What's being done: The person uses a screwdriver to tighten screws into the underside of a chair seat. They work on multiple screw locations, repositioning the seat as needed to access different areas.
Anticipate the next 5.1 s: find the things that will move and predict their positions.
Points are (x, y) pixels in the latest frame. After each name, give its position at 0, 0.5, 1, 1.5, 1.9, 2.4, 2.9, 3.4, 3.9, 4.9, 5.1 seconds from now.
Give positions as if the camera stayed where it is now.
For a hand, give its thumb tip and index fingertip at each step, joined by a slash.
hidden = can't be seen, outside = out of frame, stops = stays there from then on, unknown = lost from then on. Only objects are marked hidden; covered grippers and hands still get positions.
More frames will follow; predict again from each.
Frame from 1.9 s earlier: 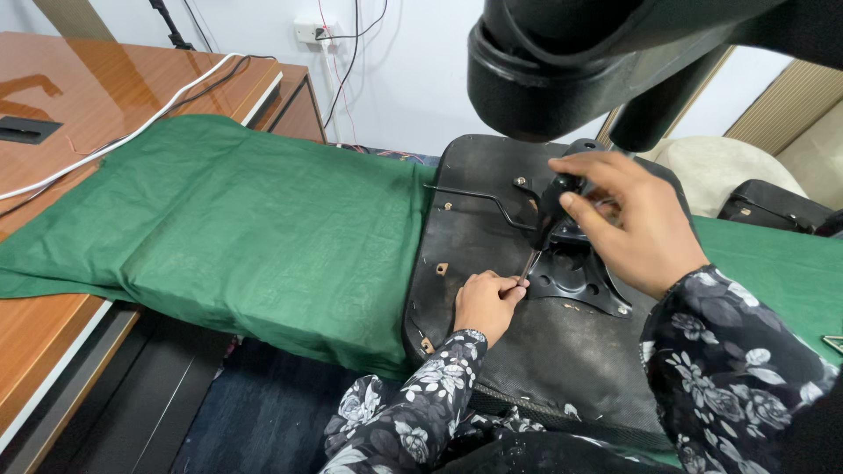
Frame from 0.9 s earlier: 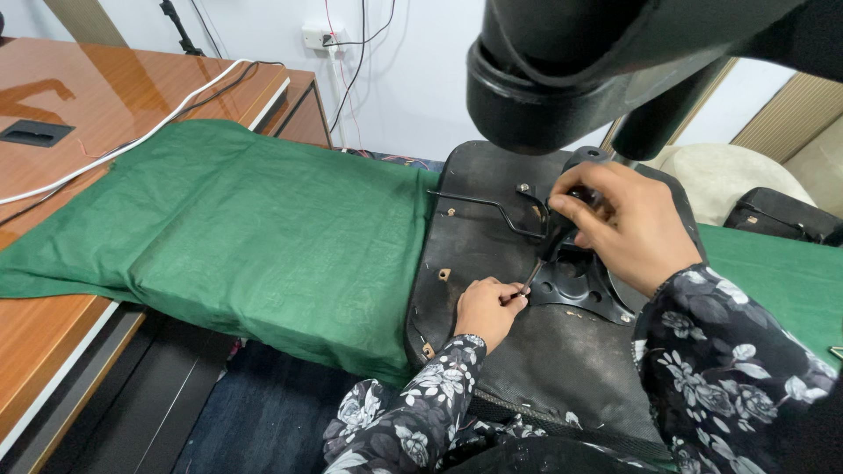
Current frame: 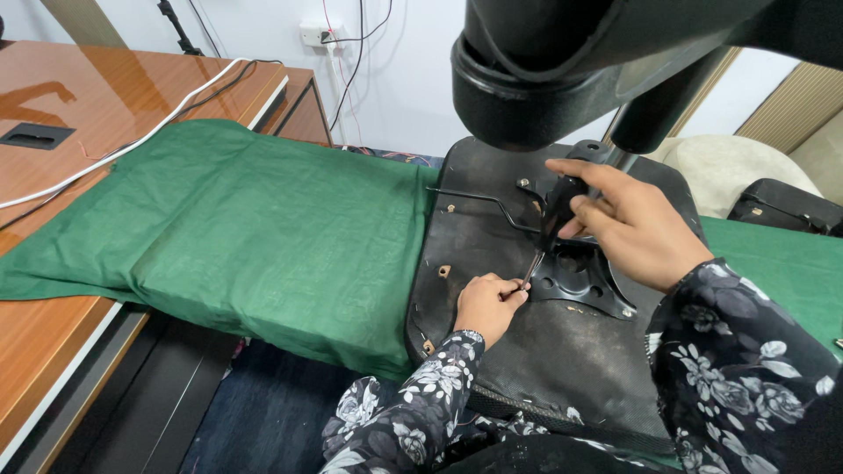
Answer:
right hand: (571, 202)/(550, 165) (551, 217)/(561, 184) (560, 208)/(575, 180) (572, 200)/(555, 169) (552, 203)/(557, 179) (559, 197)/(558, 178) (552, 206)/(570, 170) (541, 226)/(573, 196) (572, 219)/(556, 179) (567, 216)/(562, 173) (559, 218)/(561, 184)

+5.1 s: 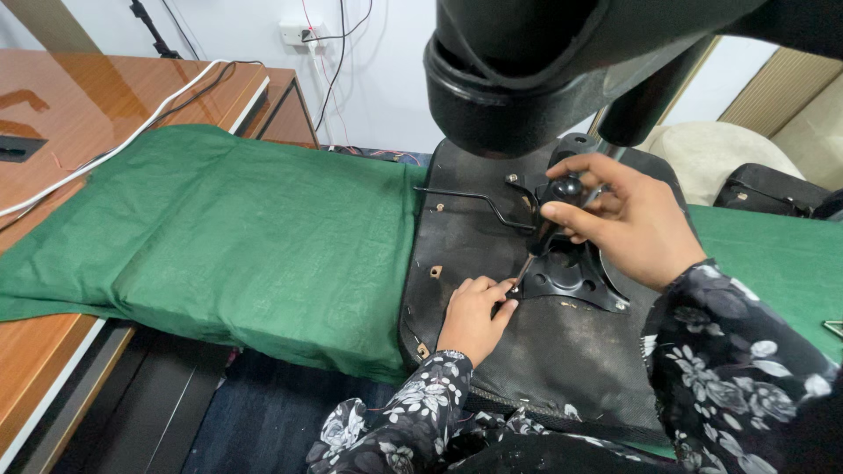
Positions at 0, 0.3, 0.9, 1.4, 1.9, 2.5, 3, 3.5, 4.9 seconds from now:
black-handled screwdriver: (544, 230) (542, 221) (540, 228) (551, 231) (551, 232) (552, 230) (555, 234) stops
right hand: (551, 215)/(552, 180) (557, 197)/(546, 156) (559, 210)/(567, 173) (567, 214)/(572, 183) (569, 218)/(563, 178) (568, 215)/(569, 171) (567, 218)/(580, 190) (565, 234)/(555, 188) (593, 227)/(568, 173)

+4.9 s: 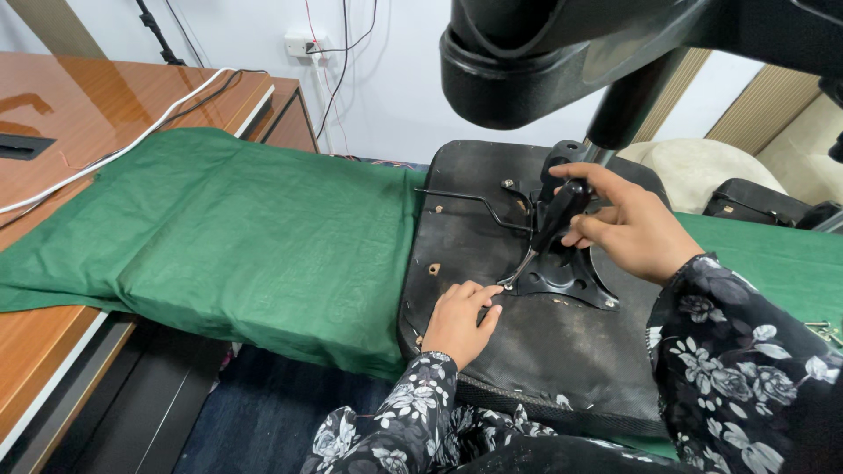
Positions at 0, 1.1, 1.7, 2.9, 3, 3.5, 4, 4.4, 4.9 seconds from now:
right hand: (577, 222)/(554, 173) (553, 218)/(557, 183) (561, 209)/(554, 166) (545, 214)/(548, 180) (545, 214)/(550, 173) (551, 213)/(542, 167) (559, 206)/(548, 168) stops

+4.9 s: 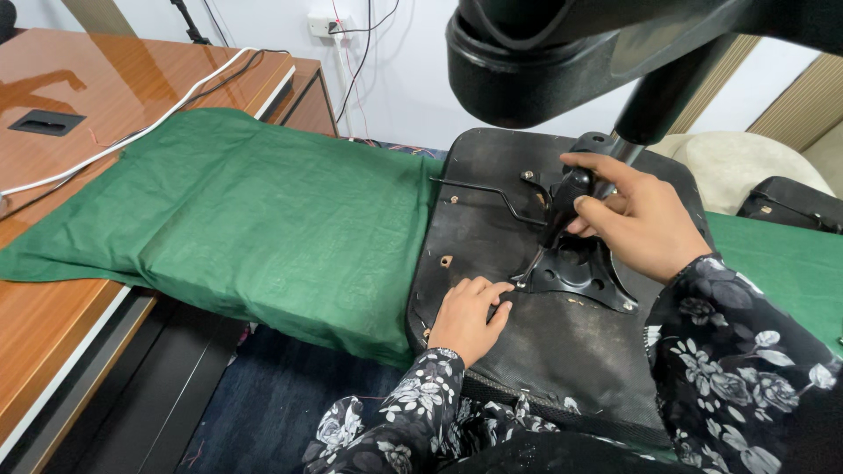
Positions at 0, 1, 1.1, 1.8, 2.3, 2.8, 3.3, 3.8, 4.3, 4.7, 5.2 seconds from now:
right hand: (578, 203)/(564, 160) (568, 201)/(563, 160) (565, 202)/(560, 160) (555, 202)/(559, 164) (549, 203)/(564, 168) (545, 201)/(572, 169) (562, 198)/(564, 156) (546, 201)/(576, 174) (553, 201)/(558, 162) (561, 197)/(565, 157) (541, 201)/(583, 165)

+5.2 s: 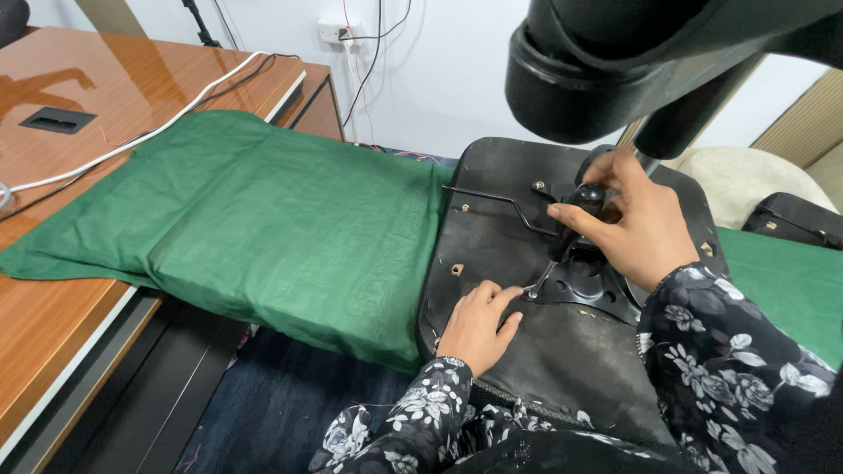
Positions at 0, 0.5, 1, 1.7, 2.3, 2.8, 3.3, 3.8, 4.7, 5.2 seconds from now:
left hand: (517, 316)/(519, 291) (528, 320)/(538, 293) (531, 322)/(539, 289) (536, 332)/(533, 292) stops
right hand: (552, 209)/(593, 174) (564, 210)/(566, 172) (569, 218)/(573, 188) (589, 217)/(581, 182) (584, 234)/(564, 198) (571, 224)/(602, 200) (564, 225)/(588, 195) (562, 225)/(595, 199) (567, 225)/(562, 181) (572, 218)/(557, 185)

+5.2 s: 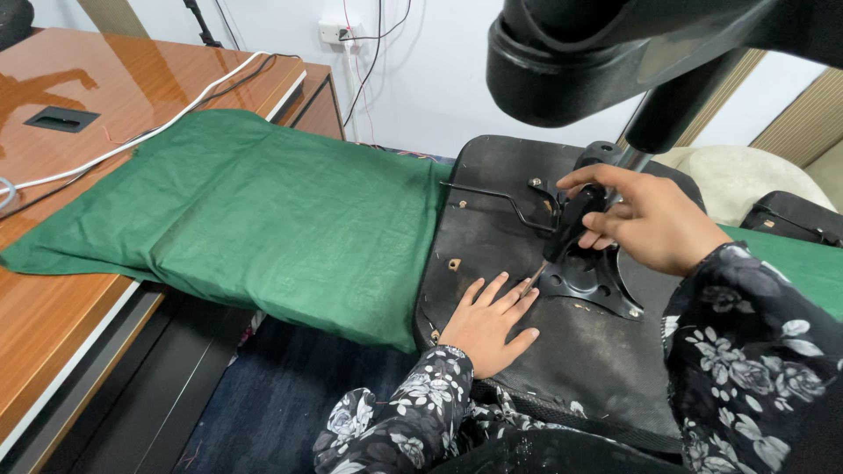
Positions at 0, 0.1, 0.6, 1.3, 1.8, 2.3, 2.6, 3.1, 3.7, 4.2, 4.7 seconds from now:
black-handled screwdriver: (562, 234) (560, 239) (553, 244) (552, 247) (549, 252) (552, 248) (547, 251) (549, 246) stops
right hand: (566, 215)/(552, 183) (567, 224)/(583, 202) (560, 231)/(583, 202) (554, 239)/(566, 207) (558, 252)/(567, 221) (550, 246)/(540, 203) (546, 243)/(559, 213) (555, 244)/(542, 198) (549, 237)/(567, 205) (552, 239)/(544, 197) (560, 232)/(538, 196)

